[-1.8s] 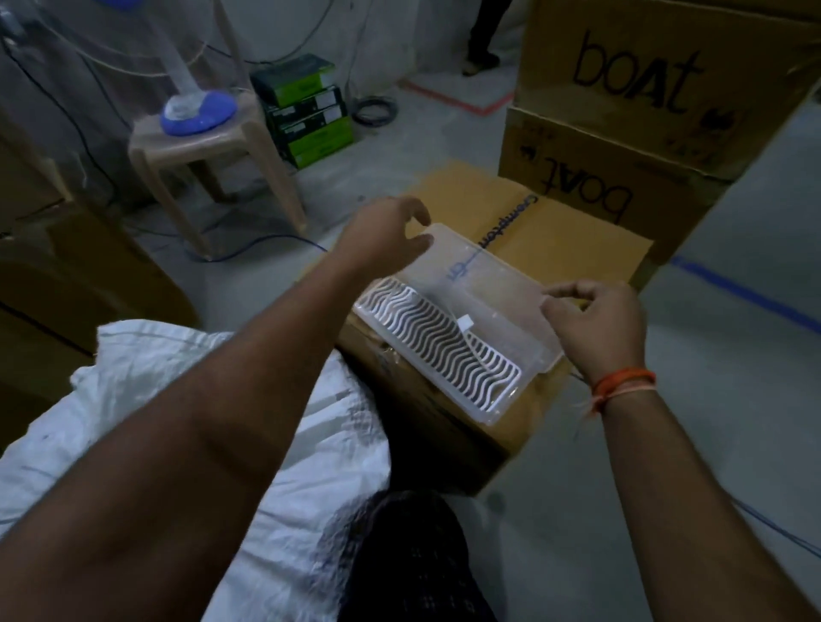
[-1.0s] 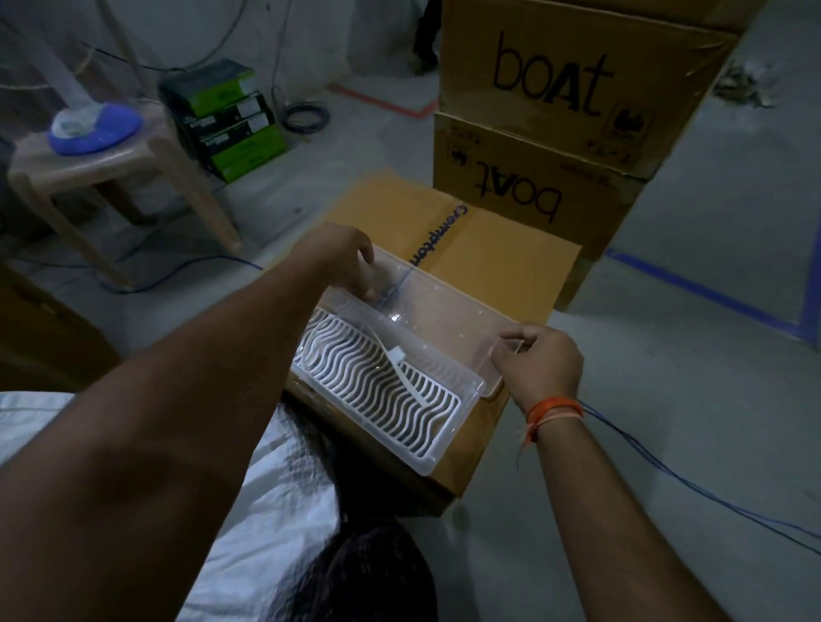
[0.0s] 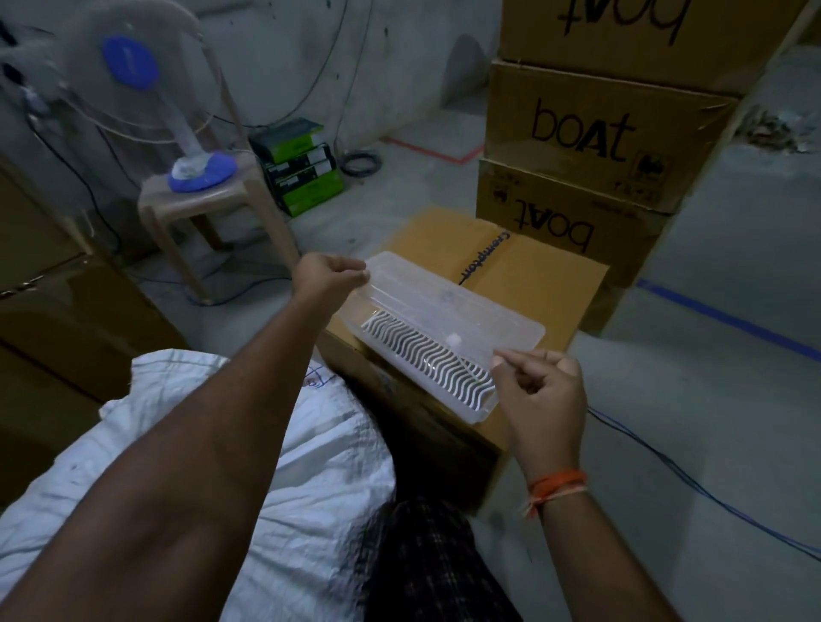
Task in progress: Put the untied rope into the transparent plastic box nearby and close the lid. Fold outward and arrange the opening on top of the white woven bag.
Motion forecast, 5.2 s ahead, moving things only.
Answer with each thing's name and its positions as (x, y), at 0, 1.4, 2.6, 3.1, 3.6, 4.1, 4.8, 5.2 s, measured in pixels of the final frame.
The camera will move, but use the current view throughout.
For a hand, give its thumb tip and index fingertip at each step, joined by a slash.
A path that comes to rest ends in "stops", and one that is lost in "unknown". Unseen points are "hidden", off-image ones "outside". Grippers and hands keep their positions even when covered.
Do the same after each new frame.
transparent plastic lid: (445, 315) (437, 341) (433, 336) (433, 337) (436, 336) (445, 320) stops
left hand: (365, 277)/(358, 270) (345, 306)/(349, 298) (336, 311)/(337, 305) (357, 314)/(359, 298) (352, 319)/(351, 301) (190, 461)/(184, 436) (106, 501)/(107, 473) (141, 489)/(140, 459)
right hand: (498, 360)/(499, 349) (489, 389)/(490, 388) (484, 381)/(483, 377) (477, 377)/(485, 363) (475, 380)/(486, 365) (330, 469)/(327, 451) (168, 478)/(170, 448) (158, 481)/(172, 438)

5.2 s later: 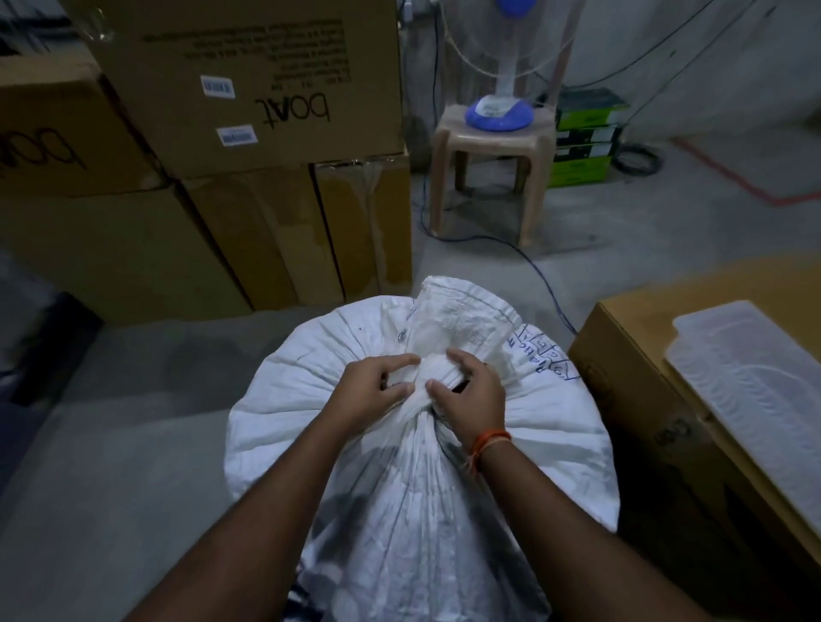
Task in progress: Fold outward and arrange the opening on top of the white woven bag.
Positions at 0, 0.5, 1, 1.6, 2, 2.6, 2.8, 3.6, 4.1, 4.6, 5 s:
white woven bag: (421, 436) (412, 463) (414, 447) (416, 447) (427, 452) (423, 457) (425, 455) (421, 452) stops
left hand: (413, 382)/(417, 355) (342, 507)/(341, 481) (347, 535)/(351, 506) (363, 524)/(361, 495) (261, 364)/(263, 352) (311, 360)/(318, 337) (325, 362)/(322, 333) (377, 372)/(377, 323) (371, 376)/(368, 324) (347, 415)/(334, 356) (275, 426)/(276, 370)
right hand: (428, 385)/(446, 353) (406, 507)/(409, 476) (404, 550)/(411, 517) (417, 545)/(422, 519) (420, 551)/(422, 527) (433, 550)/(435, 521) (443, 551)/(443, 519) (419, 388)/(403, 365) (438, 370)/(418, 334) (482, 374)/(466, 344) (525, 362)/(511, 320)

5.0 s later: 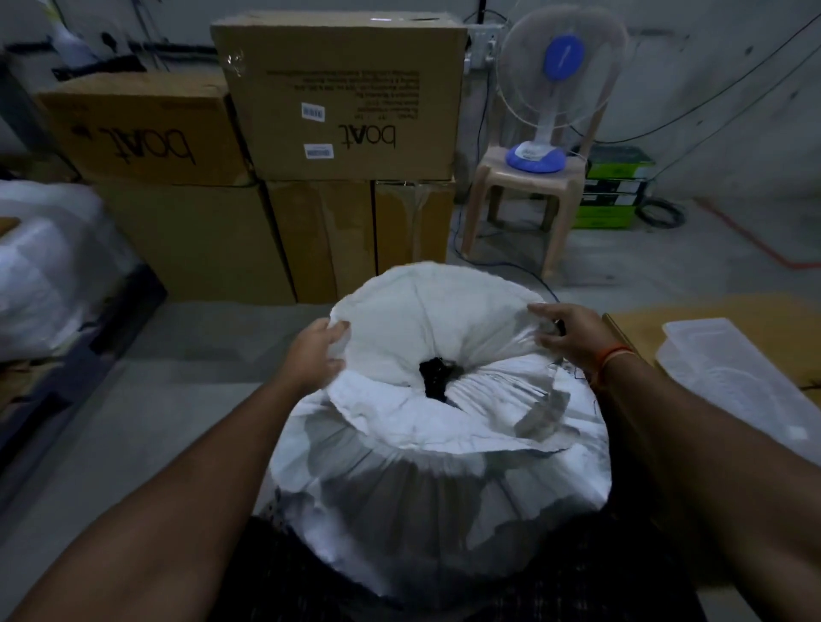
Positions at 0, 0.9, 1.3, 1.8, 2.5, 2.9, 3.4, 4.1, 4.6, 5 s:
white woven bag: (441, 430) (439, 424) (445, 434) (439, 469) (428, 467) (431, 449) (436, 422) (443, 425) (442, 428) (441, 441)
left hand: (338, 367)/(342, 327) (342, 340)/(351, 304) (438, 486)/(459, 403) (334, 523)/(387, 507) (355, 534)/(370, 482) (355, 371)/(368, 362) (364, 348)/(375, 335) (366, 314)/(371, 303) (398, 478)/(414, 404) (384, 465)/(412, 466)
right hand: (540, 342)/(531, 310) (521, 340)/(518, 313) (485, 468)/(481, 397) (465, 540)/(445, 522) (424, 541)/(415, 524) (505, 409)/(487, 390) (505, 365)/(493, 347) (534, 342)/(545, 327) (514, 421)/(477, 379) (521, 438)/(515, 446)

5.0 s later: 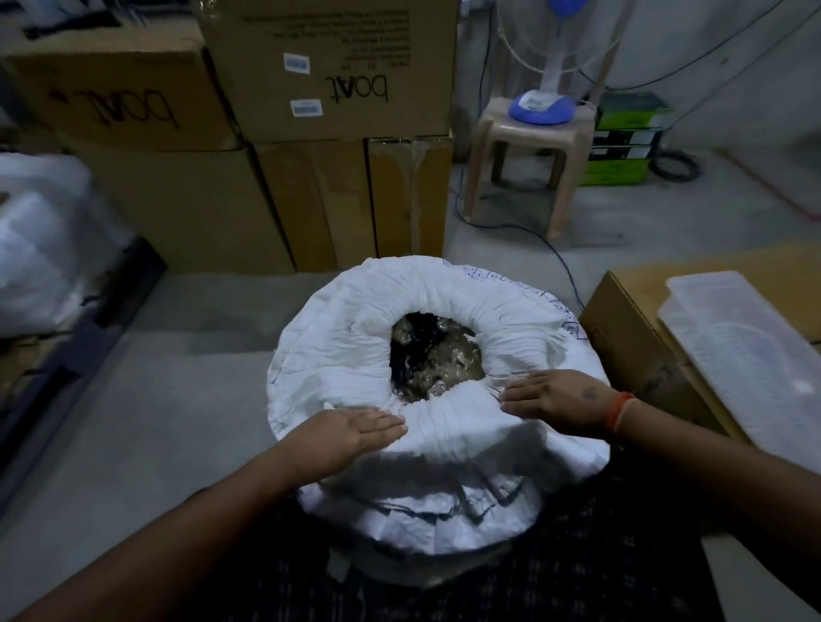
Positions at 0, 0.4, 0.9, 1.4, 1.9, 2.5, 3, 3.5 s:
white woven bag: (434, 404) (435, 421) (437, 419) (434, 415) (435, 422) (435, 433) (440, 413) (441, 404)
left hand: (376, 428)/(405, 429) (356, 451)/(395, 433) (399, 516)/(428, 454) (396, 479)/(413, 446) (381, 566)/(412, 534) (406, 521)/(418, 494) (320, 332)/(321, 319) (337, 341)/(350, 329)
right hand: (514, 399)/(509, 407) (541, 404)/(522, 408) (502, 496)/(484, 476) (482, 462)/(460, 435) (492, 532)/(477, 513) (508, 483)/(498, 468) (529, 331)/(522, 326) (524, 339)/(514, 325)

